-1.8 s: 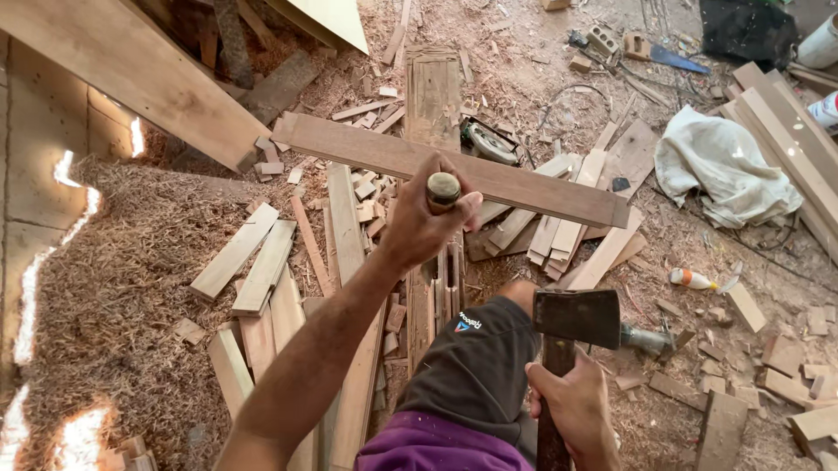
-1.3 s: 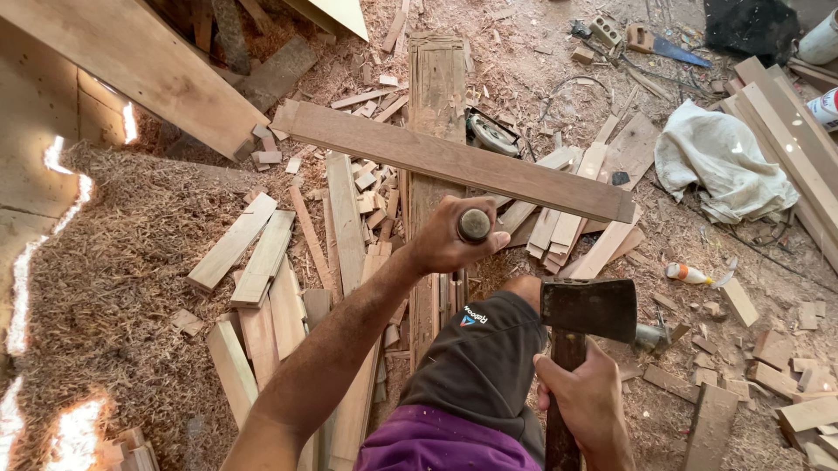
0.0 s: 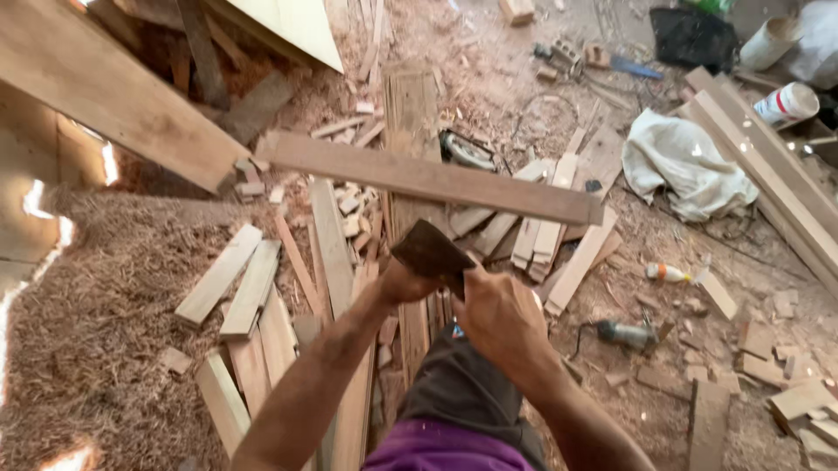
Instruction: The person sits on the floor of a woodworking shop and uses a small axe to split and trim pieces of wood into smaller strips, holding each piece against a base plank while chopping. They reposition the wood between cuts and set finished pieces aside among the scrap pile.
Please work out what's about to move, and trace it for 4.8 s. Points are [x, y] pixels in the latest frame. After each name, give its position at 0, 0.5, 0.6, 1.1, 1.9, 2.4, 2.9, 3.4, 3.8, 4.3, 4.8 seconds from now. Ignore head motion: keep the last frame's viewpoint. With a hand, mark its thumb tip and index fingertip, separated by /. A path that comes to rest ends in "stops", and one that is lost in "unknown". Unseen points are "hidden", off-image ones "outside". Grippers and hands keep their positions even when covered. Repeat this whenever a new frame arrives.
small axe with dark wooden handle: [443, 266] [537, 272] [537, 274] [529, 262] [443, 254] [531, 270] [528, 277] [531, 264] [475, 244] [461, 249] [472, 245]
chisel with gray metal-capped handle: hidden [458, 216] [459, 217] [453, 220] [458, 223] [461, 225] [467, 221] [453, 238] [439, 224] [422, 207] [405, 191]
left hand: [453, 268]/[462, 255] [480, 227]/[468, 231] [481, 229]/[469, 231] [475, 232]/[472, 233] [458, 263]/[467, 252] [473, 232]/[466, 234] [481, 229]/[478, 231] [473, 246]/[463, 246] [473, 254]/[475, 236] [463, 252]/[467, 236] [442, 194]/[437, 209]
right hand: [452, 289]/[470, 278] [518, 309]/[540, 302] [518, 311]/[538, 305] [508, 304]/[526, 289] [450, 286]/[464, 268] [512, 307]/[530, 297] [509, 315]/[528, 317] [506, 302]/[531, 293] [469, 285]/[492, 275] [461, 288]/[475, 267] [471, 290]/[487, 278]

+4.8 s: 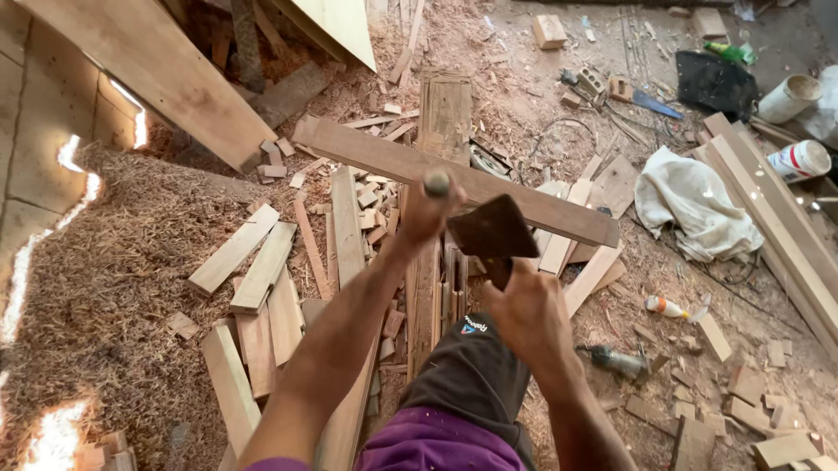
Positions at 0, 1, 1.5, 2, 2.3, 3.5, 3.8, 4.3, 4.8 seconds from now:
small axe with dark wooden handle: [495, 246] [563, 280] [566, 258] [505, 241] [485, 234] [474, 250] [481, 247] [533, 252] [540, 253]
chisel with gray metal-capped handle: [437, 187] [471, 215] [465, 235] [453, 237] [444, 237] hidden hidden [476, 206] [480, 214]
left hand: [472, 194]/[465, 208] [492, 221]/[480, 224] [487, 243]/[473, 242] [480, 249]/[491, 233] [475, 251]/[484, 230] [488, 249]/[491, 243] [476, 257]/[481, 243] [491, 209]/[487, 213] [507, 223]/[502, 223]
right hand: [490, 287]/[505, 279] [534, 307]/[579, 295] [531, 279]/[549, 250] [494, 266]/[503, 244] [486, 264]/[497, 249] [485, 277]/[499, 272] [488, 273]/[494, 264] [517, 291]/[537, 282] [522, 287]/[536, 272]

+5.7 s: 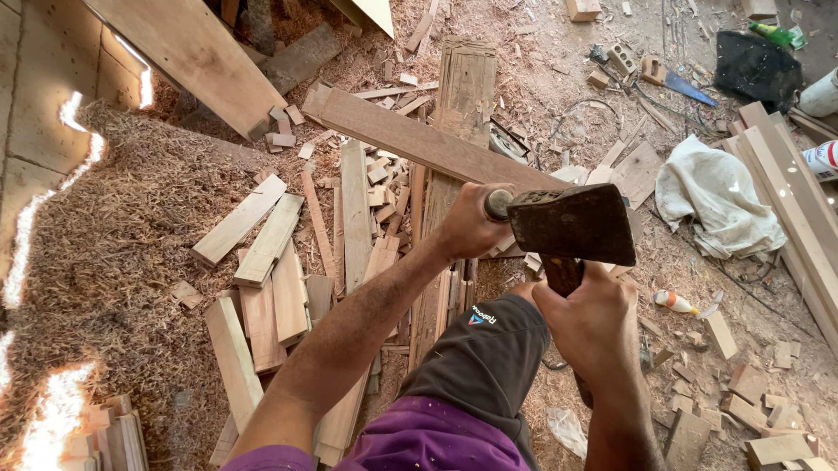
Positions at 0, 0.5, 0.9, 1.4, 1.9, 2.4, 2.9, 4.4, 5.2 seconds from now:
small axe with dark wooden handle: [567, 249] [514, 231] [490, 235] [575, 258] [570, 258] [508, 232] [495, 238] [561, 263] [545, 244]
chisel with gray metal-capped handle: [498, 205] [501, 206] [504, 206] [507, 206] [502, 213] hidden hidden [497, 212] [475, 234]
left hand: [527, 218]/[523, 215] [516, 227]/[518, 223] [494, 238]/[505, 221] [524, 219]/[516, 219] [526, 226]/[516, 226] [517, 239]/[529, 223] [499, 243]/[507, 223] [529, 221]/[512, 224] [504, 246]/[501, 228]
right hand: [542, 289]/[560, 273] [506, 264]/[524, 255] [493, 262]/[508, 268] [546, 294]/[566, 284] [544, 294]/[566, 294] [505, 272]/[522, 253] [503, 281]/[516, 274] [540, 302]/[558, 295] [517, 265]/[519, 250]

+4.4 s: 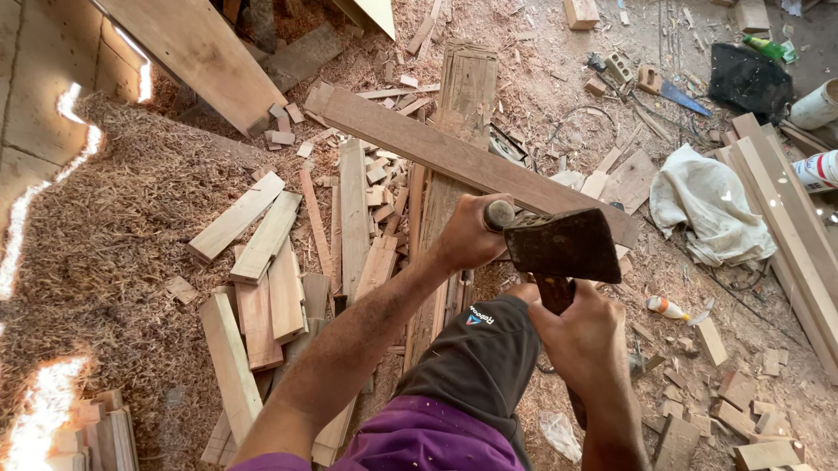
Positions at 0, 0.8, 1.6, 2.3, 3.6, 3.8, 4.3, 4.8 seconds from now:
small axe with dark wooden handle: [558, 267] [544, 248] [568, 259] [509, 220] [497, 306] [499, 304] [503, 300] [510, 305]
chisel with gray metal-capped handle: [496, 216] [474, 236] [479, 214] hidden hidden hidden hidden hidden
chisel with dark, brown-topped handle: [340, 305] hidden hidden hidden hidden [338, 298] [413, 212] [459, 197]
left hand: [527, 225]/[511, 227] [502, 249]/[499, 231] [499, 223]/[489, 225] [510, 210]/[508, 204] [353, 296]/[346, 295] [352, 286]/[340, 284] [433, 180]/[427, 201] [491, 190]/[478, 214]
right hand: [536, 304]/[554, 298] [516, 267]/[517, 253] [539, 282]/[563, 248] [498, 248]/[510, 241] [477, 331]/[487, 337] [477, 328]/[490, 338] [481, 321]/[475, 319] [487, 322]/[494, 326]

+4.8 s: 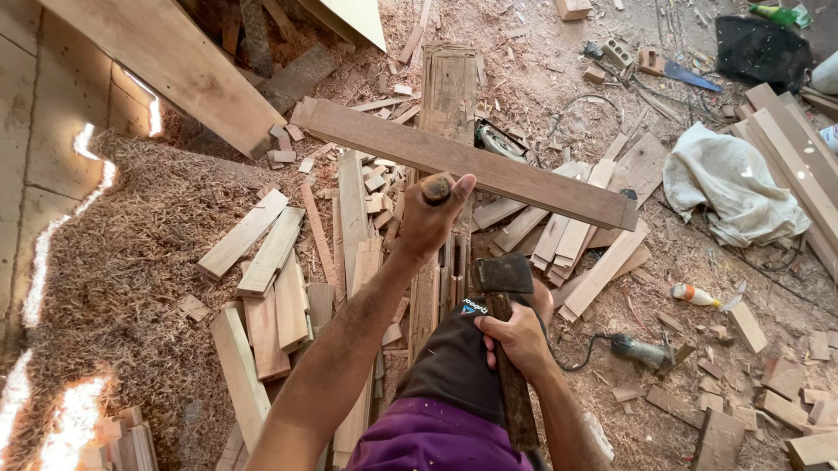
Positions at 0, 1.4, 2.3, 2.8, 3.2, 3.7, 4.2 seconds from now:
small axe with dark wooden handle: [501, 298] [612, 192] [491, 211] [551, 256] [475, 225] [522, 314] [521, 311]
chisel with dark, brown-topped handle: [436, 192] [469, 220] [444, 165] [442, 259] [442, 282] [441, 313] [441, 305]
left hand: [466, 183]/[457, 208] [495, 213]/[484, 231] [474, 150]/[468, 165] [471, 259]/[458, 278] [482, 211]/[478, 209] [462, 322]/[442, 332] [456, 334]/[457, 339]
right hand: [479, 317]/[487, 321] [565, 251]/[579, 242] [494, 257]/[504, 243] [525, 299]/[537, 291] [484, 269]/[497, 243] [501, 342]/[504, 350] [504, 340]/[508, 348]

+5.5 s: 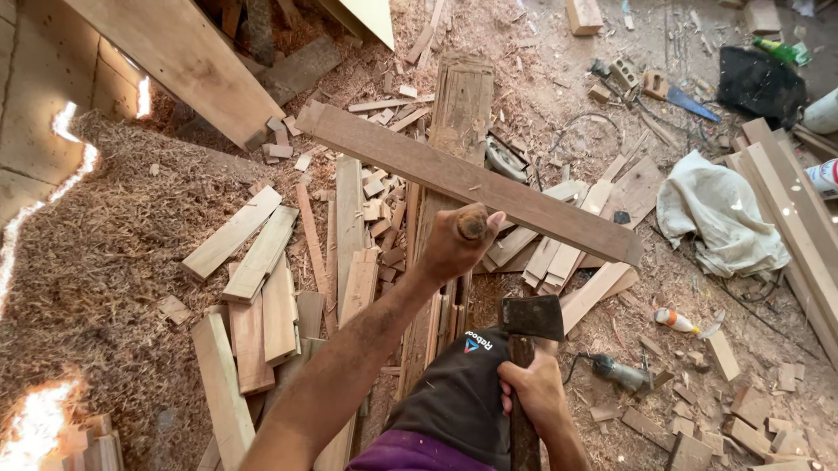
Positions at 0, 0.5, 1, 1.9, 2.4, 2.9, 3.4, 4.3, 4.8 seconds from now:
small axe with dark wooden handle: [526, 340] [637, 265] [506, 203] [512, 133] [491, 150] [520, 172] [584, 250] [520, 105] [492, 167]
chisel with dark, brown-topped handle: [471, 226] [472, 215] [473, 221] [473, 175] [468, 179] [460, 187] [443, 197] [475, 171] [461, 195]
left hand: [500, 216]/[486, 235] [497, 206]/[487, 227] [503, 214]/[499, 219] [499, 169]/[495, 186] [493, 169]/[491, 177] [480, 183]/[483, 193] [474, 186]/[463, 211] [491, 164]/[493, 179] [479, 190]/[482, 191]
right hand: [502, 368]/[512, 349] [574, 296]/[589, 287] [513, 252]/[527, 227] [501, 191]/[513, 178] [505, 189]/[514, 181] [512, 217]/[515, 214] [561, 288]/[570, 290] [509, 164]/[529, 154] [497, 214]/[505, 211]

